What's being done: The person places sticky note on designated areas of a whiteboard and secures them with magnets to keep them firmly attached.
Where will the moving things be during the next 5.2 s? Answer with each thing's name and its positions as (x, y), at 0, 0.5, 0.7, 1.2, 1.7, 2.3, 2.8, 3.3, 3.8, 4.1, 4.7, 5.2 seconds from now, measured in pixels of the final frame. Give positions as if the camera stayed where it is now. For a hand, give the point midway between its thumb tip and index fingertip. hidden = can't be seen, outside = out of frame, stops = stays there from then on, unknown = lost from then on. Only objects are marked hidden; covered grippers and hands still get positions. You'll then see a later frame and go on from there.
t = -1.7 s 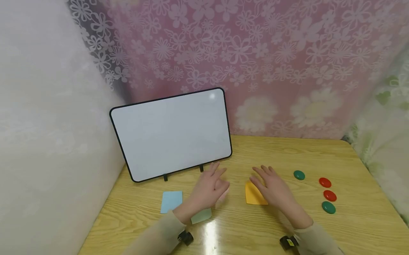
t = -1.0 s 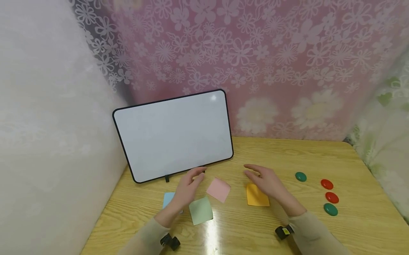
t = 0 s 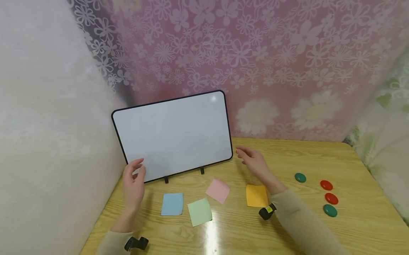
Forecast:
black-framed whiteboard: (176, 138) (176, 138) (176, 138) (177, 138) (176, 139) (177, 139) (181, 137) (192, 135) (208, 134) (215, 133) (227, 132) (233, 132)
left hand: (149, 163) (130, 162) (129, 163) (132, 164) (133, 166) (135, 167) (139, 164) (149, 159) (164, 154) (170, 151) (180, 148) (185, 147)
right hand: (241, 148) (238, 137) (237, 135) (235, 135) (234, 137) (235, 138) (239, 139) (249, 141) (266, 144) (272, 146) (283, 148) (288, 149)

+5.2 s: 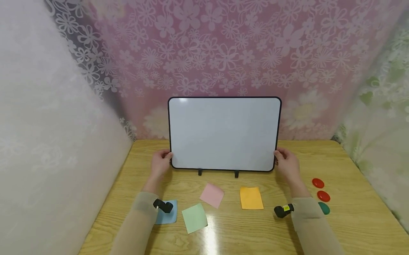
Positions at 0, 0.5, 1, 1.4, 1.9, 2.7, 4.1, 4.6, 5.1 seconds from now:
left hand: (176, 152) (177, 151) (177, 150) (174, 154) (180, 171) (199, 196) (206, 206) stops
right hand: (279, 149) (279, 149) (279, 149) (280, 151) (281, 161) (300, 184) (322, 209) stops

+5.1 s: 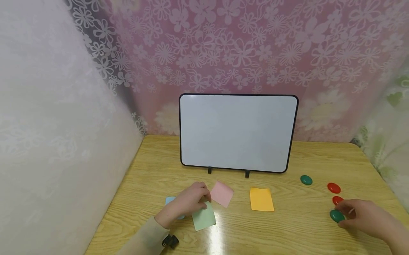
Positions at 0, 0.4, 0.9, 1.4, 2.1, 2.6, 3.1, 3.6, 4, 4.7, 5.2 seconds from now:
light green sticky note: (204, 215) (203, 216) (204, 217) (204, 214) (204, 209) (206, 200) (206, 191) (206, 187) (205, 185) (202, 171) (205, 164)
round green magnet: (337, 216) (338, 216) (337, 217) (337, 217) (327, 210) (307, 203) (290, 196) (277, 191) (270, 190) (253, 178) (238, 169)
left hand: (213, 204) (212, 203) (212, 203) (211, 199) (210, 194) (209, 188) (207, 179) (205, 176) (203, 173) (200, 161) (203, 154)
right hand: (338, 218) (337, 218) (337, 218) (336, 218) (327, 210) (310, 204) (293, 198) (280, 192) (273, 190) (258, 180) (242, 172)

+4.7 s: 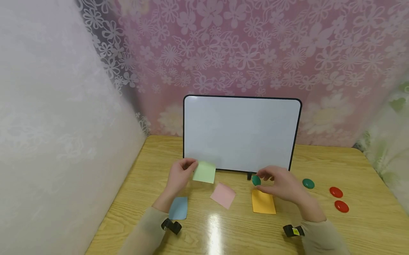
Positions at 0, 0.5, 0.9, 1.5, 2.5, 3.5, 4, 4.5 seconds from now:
light green sticky note: (205, 172) (208, 165) (208, 157) (209, 143) (207, 127) stops
round green magnet: (256, 180) (241, 171) (234, 158) (223, 147) (213, 123) (209, 116) stops
left hand: (203, 162) (206, 155) (205, 147) (205, 134) (204, 118) stops
right hand: (260, 182) (245, 174) (238, 160) (228, 149) (218, 124) (214, 118) stops

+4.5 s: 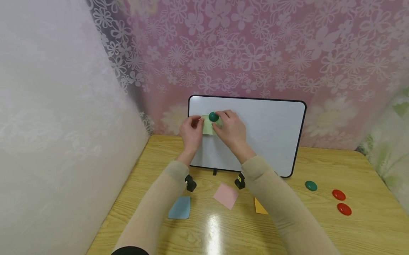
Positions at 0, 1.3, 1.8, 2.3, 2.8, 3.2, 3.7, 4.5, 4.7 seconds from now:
left hand: (207, 118) (218, 143) (223, 156) (228, 168) (227, 181) (209, 185) (193, 190) (193, 196) (194, 197)
right hand: (219, 119) (229, 141) (238, 149) (244, 160) (254, 169) (270, 176) (282, 185) (314, 189) (317, 186)

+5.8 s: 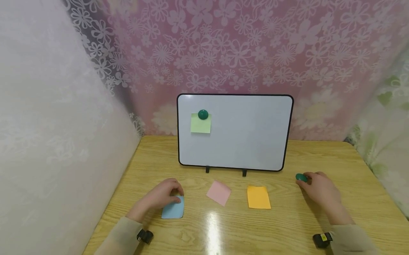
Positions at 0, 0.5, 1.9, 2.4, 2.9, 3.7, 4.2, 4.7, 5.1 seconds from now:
light blue sticky note: (173, 207) (173, 207) (179, 210) (179, 208) (181, 208) (187, 194) (189, 190) (190, 186) (194, 182)
round green magnet: (302, 178) (301, 178) (301, 179) (301, 178) (301, 179) (304, 174) (303, 169) (296, 167) (290, 167)
left hand: (187, 197) (188, 196) (186, 195) (186, 194) (187, 193) (188, 183) (187, 179) (189, 175) (192, 173)
right hand: (304, 178) (304, 178) (303, 179) (303, 178) (303, 178) (306, 172) (305, 168) (298, 166) (292, 166)

